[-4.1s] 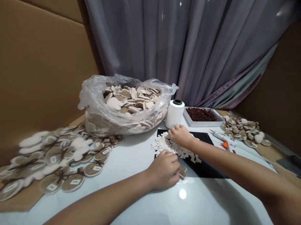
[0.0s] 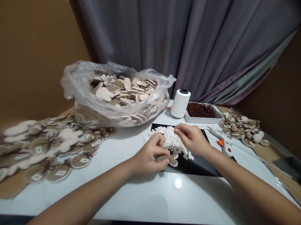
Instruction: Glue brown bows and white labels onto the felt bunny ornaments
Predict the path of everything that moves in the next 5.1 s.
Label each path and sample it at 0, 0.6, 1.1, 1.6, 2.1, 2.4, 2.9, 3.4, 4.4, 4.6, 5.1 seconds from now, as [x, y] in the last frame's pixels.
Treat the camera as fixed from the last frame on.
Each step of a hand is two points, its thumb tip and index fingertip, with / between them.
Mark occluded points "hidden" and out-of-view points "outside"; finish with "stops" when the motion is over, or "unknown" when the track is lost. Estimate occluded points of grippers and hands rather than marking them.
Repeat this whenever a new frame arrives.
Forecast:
brown felt bunny ornament: [171, 161] [172, 160] [172, 159] [172, 158] [173, 155] [173, 157] [172, 154] [168, 156] [168, 155] [169, 154] [169, 149]
left hand: [167, 159]/[168, 163] [169, 160]/[169, 164] [169, 159]/[169, 163] [169, 159]/[169, 164] [170, 156]/[173, 158] [168, 158]/[166, 163] [168, 155]/[170, 158] [170, 156]/[169, 160] [171, 155]/[171, 160] [171, 155]/[171, 160] [175, 152]/[170, 141]
right hand: [177, 132]/[176, 138] [178, 146]/[177, 151] [176, 149]/[177, 156] [176, 152]/[176, 158] [177, 150]/[177, 157] [173, 149]/[174, 156] [186, 147]/[183, 150] [176, 157]/[172, 159] [174, 155]/[175, 155] [173, 154]/[176, 147] [175, 151]/[178, 141]

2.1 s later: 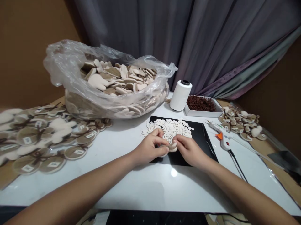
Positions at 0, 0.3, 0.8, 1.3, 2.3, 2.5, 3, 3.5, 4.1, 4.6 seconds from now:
brown felt bunny ornament: [171, 148] [171, 150] [170, 147] [166, 148] [166, 148] [168, 147] [167, 142] [167, 141] [165, 122] [176, 131]
left hand: [168, 149]/[171, 151] [166, 150]/[164, 155] [166, 148]/[168, 151] [168, 149]/[168, 153] [169, 148]/[169, 152] [169, 148]/[169, 153] [174, 145]/[169, 133] [174, 145]/[167, 132] [172, 122]/[166, 117] [179, 135]/[179, 129]
right hand: [175, 142]/[175, 150] [171, 142]/[172, 149] [185, 140]/[182, 143] [174, 150]/[171, 152] [172, 148]/[174, 148] [171, 147]/[175, 140] [173, 144]/[177, 134] [175, 142]/[174, 131] [174, 136]/[168, 133] [184, 132]/[180, 135]

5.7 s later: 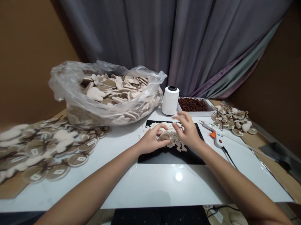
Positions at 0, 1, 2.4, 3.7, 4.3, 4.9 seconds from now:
brown felt bunny ornament: [166, 137] [157, 141] [156, 141] [154, 137] [160, 139] [165, 149]
left hand: [169, 142]/[168, 132] [162, 146]/[157, 130] [156, 145]/[156, 136] [155, 141]/[152, 133] [160, 142]/[152, 130] [167, 152]/[164, 146]
right hand: [174, 122]/[172, 117] [169, 122]/[157, 129] [158, 149]/[156, 138] [159, 142]/[160, 143] [167, 152]/[164, 151] [167, 141]/[168, 149]

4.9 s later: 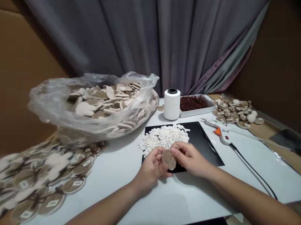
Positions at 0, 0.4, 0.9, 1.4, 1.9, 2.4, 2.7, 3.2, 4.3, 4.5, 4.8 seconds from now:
brown felt bunny ornament: [169, 159] [171, 159] [167, 153] [166, 153] [164, 157] [160, 149] [160, 149] [160, 150] [158, 144] stops
white hot glue gun: [222, 133] [222, 133] [224, 132] [226, 130] [209, 136] [195, 156] [192, 156] [192, 156] [197, 152] [193, 157] [190, 157]
left hand: [171, 163]/[167, 155] [176, 161]/[170, 159] [174, 158]/[169, 153] [165, 147]/[169, 150] [162, 146]/[161, 151] [159, 142]/[157, 149] [159, 143]/[157, 149] [158, 143]/[156, 149] [155, 140]/[154, 142] stops
right hand: [170, 150]/[172, 158] [171, 151]/[171, 157] [227, 134]/[238, 146] [225, 135]/[232, 143] [203, 157]/[199, 145] [189, 165]/[191, 175] [186, 164]/[191, 176] [187, 164]/[193, 177] [189, 160]/[187, 161] [186, 164]/[186, 168] [185, 164]/[187, 170]

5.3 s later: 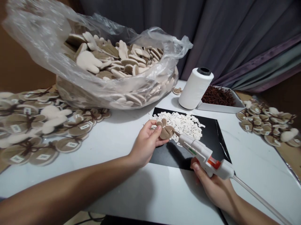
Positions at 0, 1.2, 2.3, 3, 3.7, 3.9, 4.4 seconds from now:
brown felt bunny ornament: [166, 131] [166, 130] [165, 131] [167, 134] [172, 136] [173, 137] [175, 139]
white hot glue gun: [205, 156] [202, 160] [242, 136] [235, 138] stops
small white label: hidden hidden hidden hidden hidden [195, 147] [201, 140]
left hand: [164, 125]/[160, 126] [163, 125]/[160, 127] [162, 126]/[160, 127] [170, 136]/[171, 131] [175, 139]/[170, 138] [176, 140]/[172, 137] [178, 143]/[171, 139]
right hand: [194, 162]/[194, 171] [192, 166]/[187, 164] [236, 132]/[241, 148] [188, 154]/[183, 151] [197, 150]/[194, 146] [199, 153]/[194, 152] [203, 142]/[199, 138]

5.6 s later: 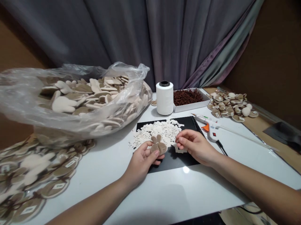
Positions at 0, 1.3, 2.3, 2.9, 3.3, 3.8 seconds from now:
brown felt bunny ornament: [158, 146] [164, 153] [165, 152] [164, 153] [166, 151] [167, 151]
small white label: [177, 140] [168, 155] [169, 156] [167, 155] hidden hidden
left hand: [160, 149]/[156, 148] [164, 155]/[166, 149] [164, 156]/[158, 145] [164, 155]/[156, 146] [166, 161]/[158, 146] [168, 164]/[158, 146]
right hand: [178, 139]/[177, 139] [171, 143]/[179, 148] [167, 157]/[169, 161] [164, 157]/[167, 161] [165, 155]/[173, 158] [168, 154]/[175, 157]

